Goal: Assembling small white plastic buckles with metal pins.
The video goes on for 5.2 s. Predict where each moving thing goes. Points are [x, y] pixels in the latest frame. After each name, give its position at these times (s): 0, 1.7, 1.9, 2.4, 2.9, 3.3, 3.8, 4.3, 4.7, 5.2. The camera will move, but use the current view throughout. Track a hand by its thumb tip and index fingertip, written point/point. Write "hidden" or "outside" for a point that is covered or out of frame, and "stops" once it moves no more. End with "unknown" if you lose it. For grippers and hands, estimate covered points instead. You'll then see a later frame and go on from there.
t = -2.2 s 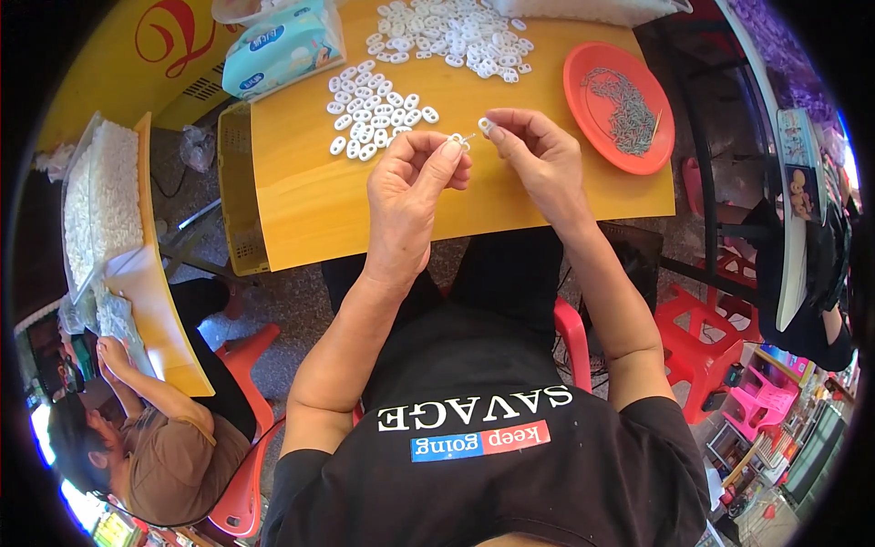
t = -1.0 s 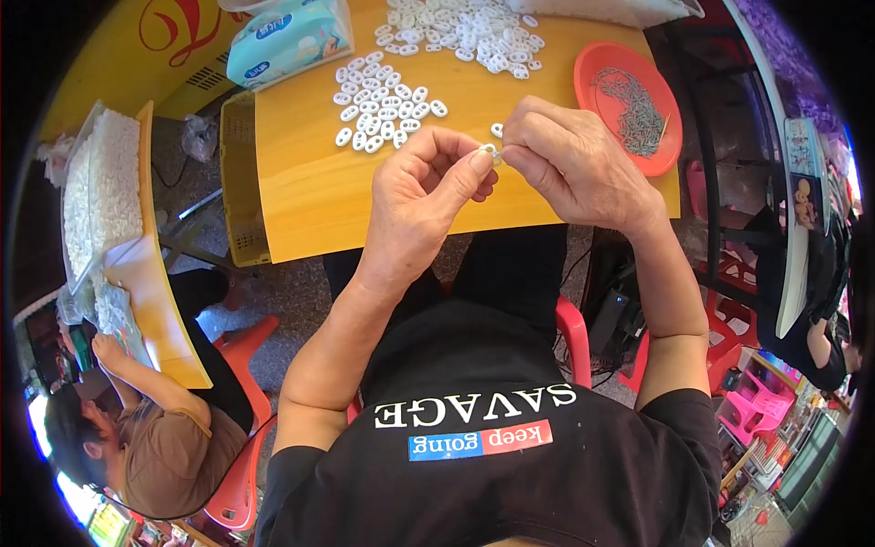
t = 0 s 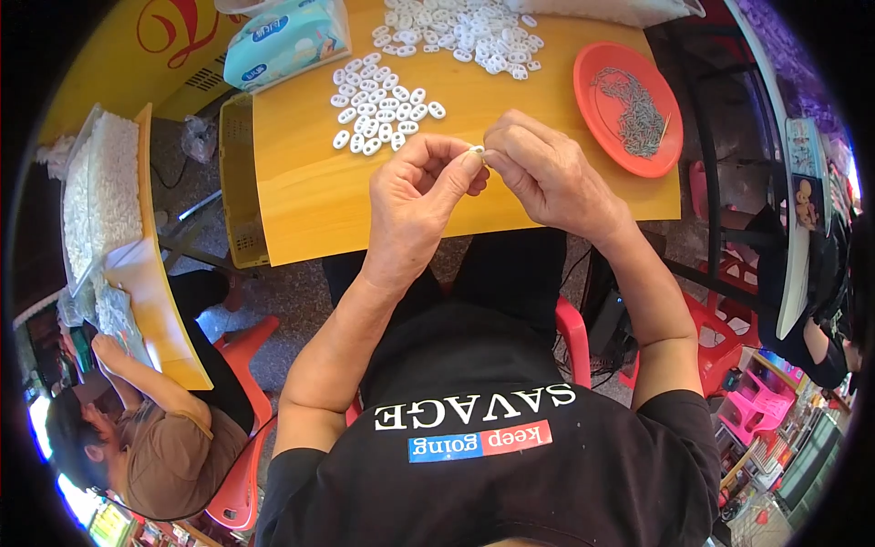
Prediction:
white oval plastic buckle half: [477, 149] [461, 143] [460, 144] [461, 142] [464, 144] [459, 170] [426, 172] hidden hidden hidden
white oval plastic buckle half: hidden [485, 131] [484, 133] [473, 141] [470, 140] [457, 165] [419, 170] hidden hidden hidden
white oval plastic buckle half: hidden hidden hidden hidden hidden hidden hidden [516, 74] [517, 80] [485, 122]
left hand: [474, 157]/[473, 156] [457, 147]/[458, 149] [457, 147]/[458, 150] [460, 147]/[461, 150] [459, 153]/[461, 148] [462, 180]/[489, 146] [424, 176]/[439, 153] [217, 166]/[195, 160] [308, 148]/[291, 120] [460, 149]/[460, 134]
right hand: [491, 163]/[499, 156] [502, 133]/[483, 115] [500, 136]/[482, 116] [485, 145]/[474, 124] [484, 143]/[469, 127] [477, 163]/[475, 90] [435, 171]/[437, 90] [525, 97]/[523, 85] [520, 87]/[528, 78] [498, 122]/[487, 110]

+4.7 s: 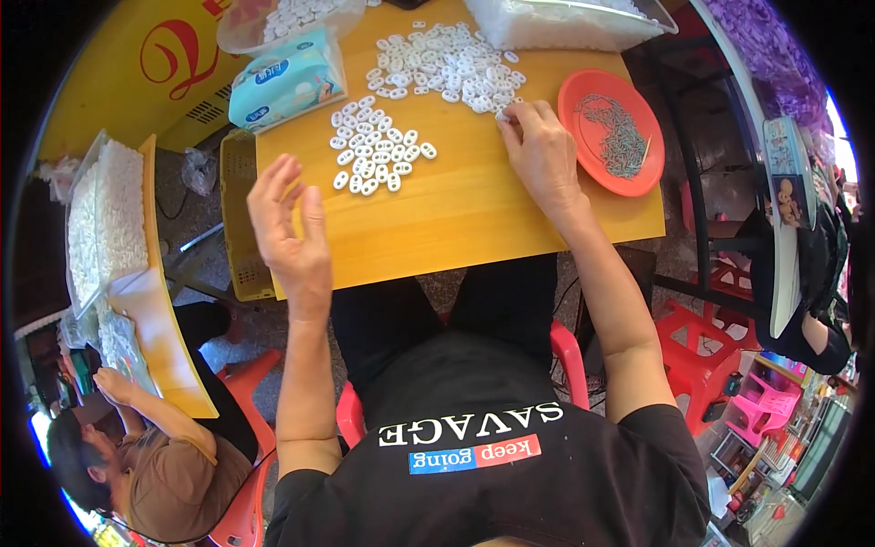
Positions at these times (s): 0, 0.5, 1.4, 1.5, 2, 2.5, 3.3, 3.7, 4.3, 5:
white oval plastic buckle half: [503, 116] [474, 160] [480, 183] [482, 185] [491, 188] [500, 192] [487, 194] stops
left hand: [312, 188]/[295, 162] [452, 187]/[451, 173] [470, 188]/[468, 178] [473, 189]/[469, 179] [492, 203]/[498, 192] [494, 198]/[494, 192] [480, 200]/[482, 195] unknown
right hand: [506, 123]/[513, 114] [485, 160]/[476, 149] [491, 194]/[488, 185] [495, 197]/[494, 185] [507, 192]/[521, 185] [540, 177]/[548, 172] [591, 130]/[597, 127] [601, 117]/[598, 117] [610, 114]/[605, 105] [601, 129]/[600, 123]

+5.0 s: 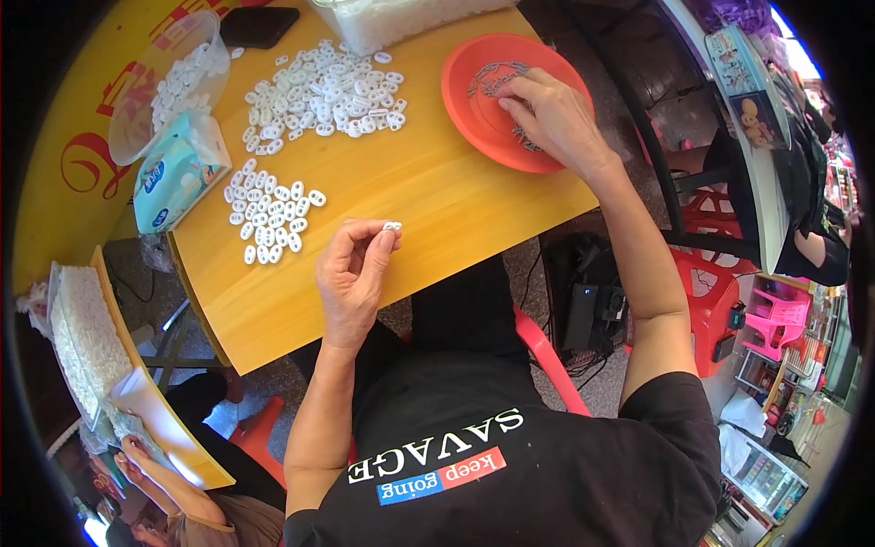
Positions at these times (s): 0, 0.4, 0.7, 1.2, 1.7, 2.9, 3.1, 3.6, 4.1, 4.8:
white oval plastic buckle half: [392, 227] [393, 226] [393, 227] [389, 223] [366, 251] [357, 229] [352, 228] [354, 239] [358, 237] [344, 252]
small metal pin: hidden hidden hidden hidden [378, 238] [364, 233] [362, 232] [365, 238] [358, 243] [350, 247]
left hand: [388, 235]/[390, 227] [389, 235]/[390, 228] [389, 236]/[391, 229] [382, 232]/[385, 225] [359, 263]/[363, 251] [357, 238]/[361, 237] [346, 234]/[356, 230] [349, 248]/[357, 245] [357, 243]/[361, 241] [341, 259]/[345, 259]
right hand: [509, 101]/[508, 94] [506, 103]/[508, 97] [505, 108]/[511, 102] [501, 113]/[499, 108] [385, 213]/[374, 220] [365, 220]/[372, 222] [366, 210]/[365, 215] [376, 233]/[376, 224] [374, 233]/[373, 228] [336, 184]/[338, 169]

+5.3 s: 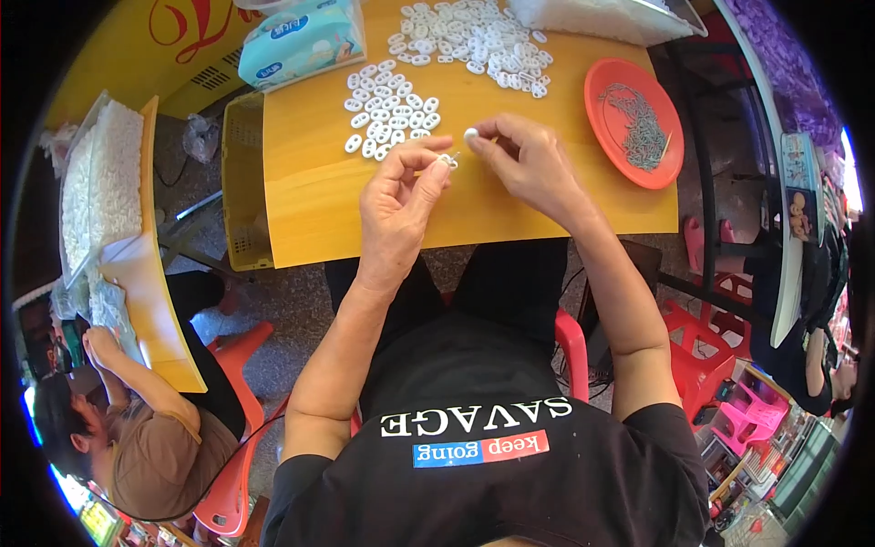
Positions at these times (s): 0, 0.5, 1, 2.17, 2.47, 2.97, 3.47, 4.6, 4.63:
white oval plastic buckle half: [447, 161] [467, 156] [468, 154] [475, 160] [475, 160] [466, 171] [451, 186] hidden hidden
small metal pin: [455, 156] [476, 151] [478, 151] hidden hidden hidden hidden hidden hidden
white oval plastic buckle half: [472, 134] [487, 142] [492, 145] [493, 155] [484, 157] [471, 166] [439, 186] hidden hidden
left hand: [443, 166]/[447, 164] [464, 164]/[465, 158] [463, 163]/[465, 156] [474, 164]/[469, 166] [475, 162]/[471, 171] [464, 182]/[475, 152] [459, 196]/[475, 179] [283, 142]/[262, 116] [302, 142]/[280, 113]
right hand: [476, 139]/[481, 134] [486, 146]/[487, 134] [500, 148]/[487, 139] [502, 158]/[492, 141] [491, 159]/[481, 144] [487, 163]/[477, 121] [464, 185]/[468, 108] [532, 129]/[538, 116] [532, 129]/[539, 116]

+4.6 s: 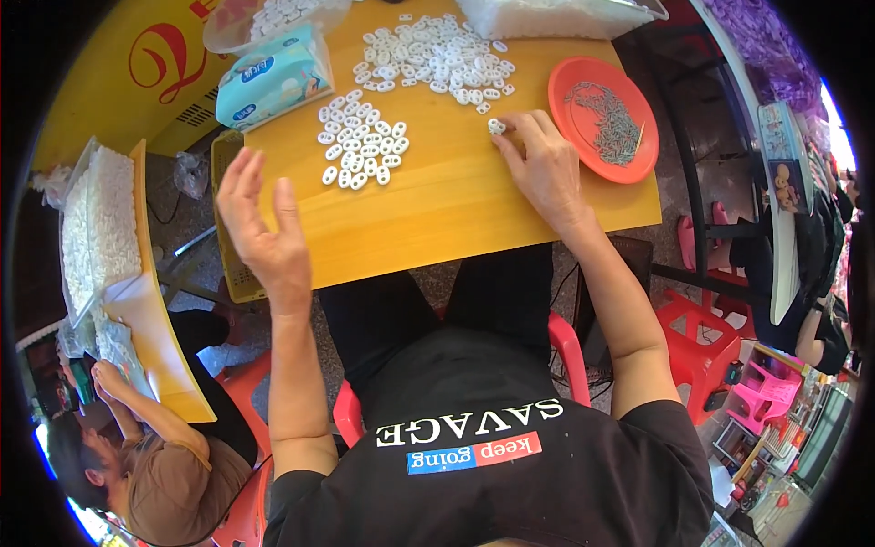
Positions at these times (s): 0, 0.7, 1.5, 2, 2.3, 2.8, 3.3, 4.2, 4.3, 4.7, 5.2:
white oval plastic buckle half: hidden hidden [503, 124] [479, 145] [469, 161] [482, 179] [492, 201] [495, 204] [495, 205] [496, 206] [480, 173]
left hand: [282, 179]/[259, 154] [416, 198]/[414, 170] [429, 193]/[433, 175] [472, 175]/[470, 157] [458, 169]/[456, 157] [473, 186]/[481, 173] [485, 202]/[486, 197] unknown
right hand: [502, 140]/[508, 126] [503, 128]/[508, 115] [511, 126]/[514, 125] [493, 145]/[480, 131] [479, 164]/[473, 158] [505, 182]/[493, 182] [610, 143]/[611, 137] [599, 128]/[597, 124] [605, 122]/[604, 115] [592, 127]/[592, 121] [581, 120]/[575, 101]

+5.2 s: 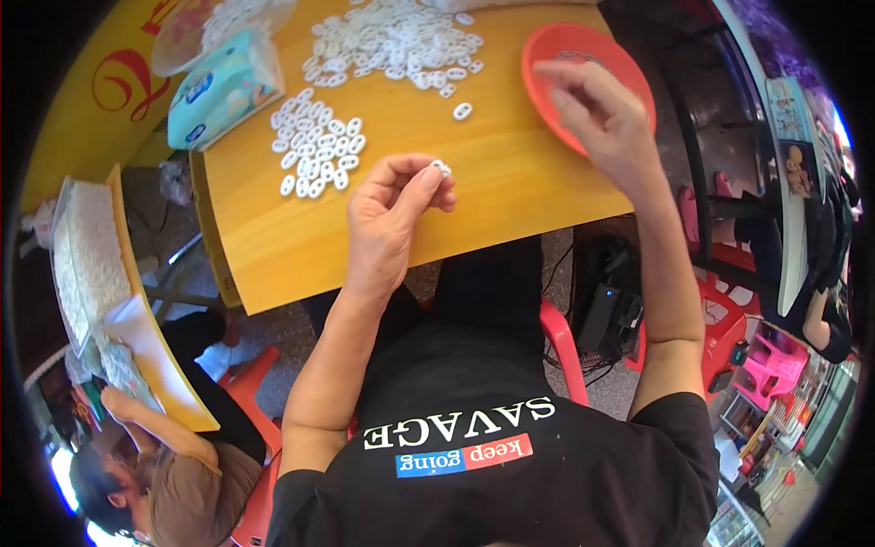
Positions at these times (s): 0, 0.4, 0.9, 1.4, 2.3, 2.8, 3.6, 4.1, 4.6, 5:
white oval plastic buckle half: [462, 111] [462, 111] [462, 111] [462, 111] [462, 111] [462, 111] [460, 122] [419, 163] [413, 172] [400, 179]
white oval plastic buckle half: [440, 168] [423, 180] [419, 188] [421, 184] [399, 181] [408, 183] [396, 182] stops
small metal pin: hidden [436, 173] [431, 186] [423, 183] [409, 180] hidden hidden [400, 177] hidden hidden
left hand: [430, 171]/[435, 164] [411, 187]/[417, 175] [411, 197]/[415, 187] [420, 199]/[419, 194] [396, 185]/[399, 183] [410, 193]/[410, 188] unknown
right hand: [557, 96]/[547, 74] [450, 166]/[434, 161] [444, 178]/[435, 176] [437, 181]/[445, 180] [421, 176]/[424, 166] [422, 179]/[424, 180] [464, 120]/[463, 108] [432, 158]/[422, 147] [426, 168]/[417, 155] [414, 177]/[408, 165]

